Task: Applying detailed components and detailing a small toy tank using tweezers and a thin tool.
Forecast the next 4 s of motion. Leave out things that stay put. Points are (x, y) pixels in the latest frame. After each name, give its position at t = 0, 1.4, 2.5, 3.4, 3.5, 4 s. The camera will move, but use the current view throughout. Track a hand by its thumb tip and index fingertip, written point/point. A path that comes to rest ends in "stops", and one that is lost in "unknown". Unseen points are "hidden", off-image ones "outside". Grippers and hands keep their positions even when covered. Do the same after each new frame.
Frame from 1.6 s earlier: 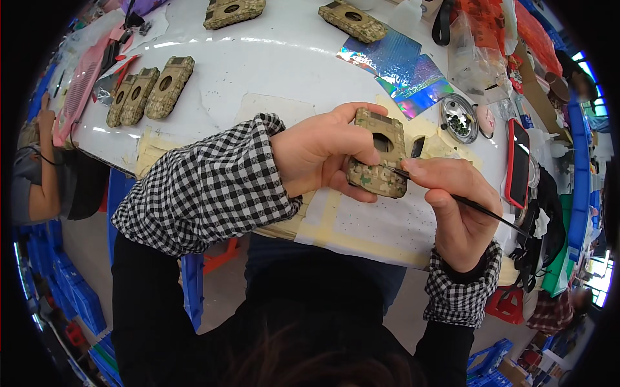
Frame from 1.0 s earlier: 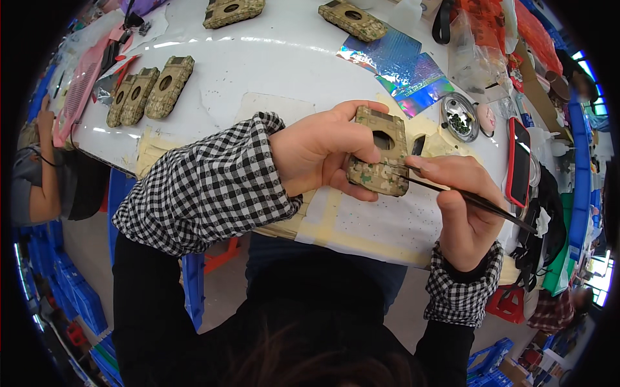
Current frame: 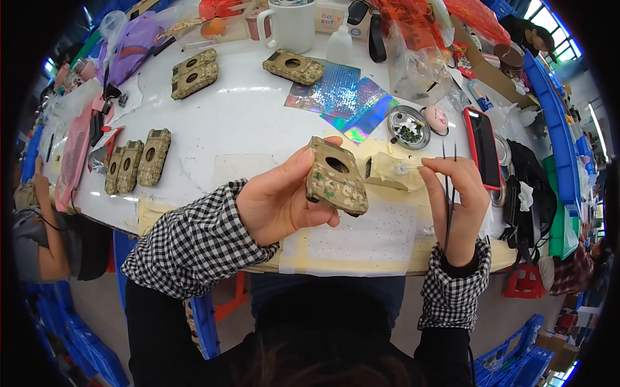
black tweezers: (449, 196) (427, 200) (427, 200) (447, 190) (435, 191) (416, 212)
thin wooden stick: (413, 167) (379, 175) (378, 176) (417, 165) (409, 168) hidden
right hand: (428, 171)/(435, 164) (391, 171)/(391, 167) (392, 170)/(390, 167) (429, 164)/(438, 161) (417, 170)/(427, 163) (376, 215)/(394, 167)

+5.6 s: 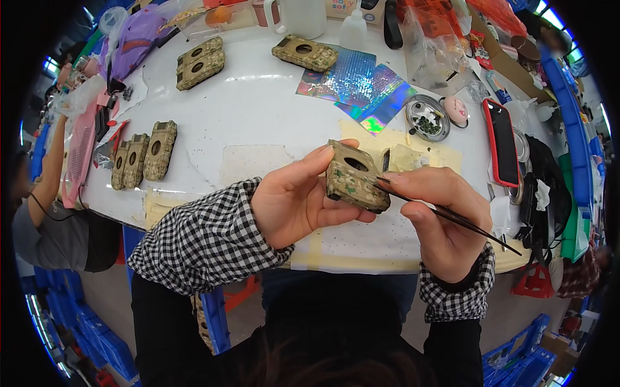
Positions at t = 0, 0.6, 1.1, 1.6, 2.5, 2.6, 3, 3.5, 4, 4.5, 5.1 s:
camouflage toy tank hull: (356, 176) (357, 176) (357, 176) (357, 177) (356, 174) (356, 174) (356, 174) (357, 174) (357, 174) (351, 161) (333, 150)
black tweezers: hidden (448, 215) (448, 216) (448, 217) (422, 261) (422, 261) (422, 260) (431, 249) (441, 240) (450, 231) (440, 228)
left hand: (319, 146)/(362, 147) (319, 146)/(362, 147) (320, 147)/(362, 147) (320, 147)/(363, 148) (325, 151)/(358, 137) (326, 149)/(357, 136) (327, 149)/(359, 135) (330, 151)/(361, 134) (330, 150)/(361, 133) (317, 144)/(350, 128) (310, 151)/(326, 115)

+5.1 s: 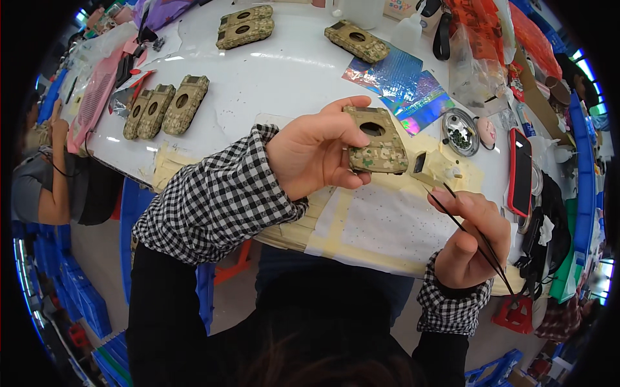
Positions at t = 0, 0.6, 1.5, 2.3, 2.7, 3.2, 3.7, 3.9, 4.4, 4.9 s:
camouflage toy tank hull: (375, 140) (368, 143) (371, 147) (378, 156) (382, 162) (406, 147) (377, 128) (375, 132) (388, 144) (389, 147)
black tweezers: (472, 235) (471, 234) (471, 234) (471, 236) (479, 230) (503, 223) (508, 211) (510, 210) (499, 218) (479, 207)
left hand: (356, 136)/(372, 105) (357, 140)/(377, 103) (359, 142)/(381, 106) (373, 169)/(379, 93) (373, 185)/(384, 96) (391, 106)/(396, 103) (355, 91)/(385, 103) (354, 96)/(385, 108) (362, 107)/(394, 121) unknown
right hand: (449, 249)/(458, 196) (451, 253)/(459, 196) (453, 254)/(459, 194) (455, 251)/(461, 200) (464, 251)/(466, 202) (490, 188)/(491, 177) (535, 208)/(489, 186) (533, 204)/(495, 178) (489, 192)/(481, 187) (462, 182)/(471, 167)

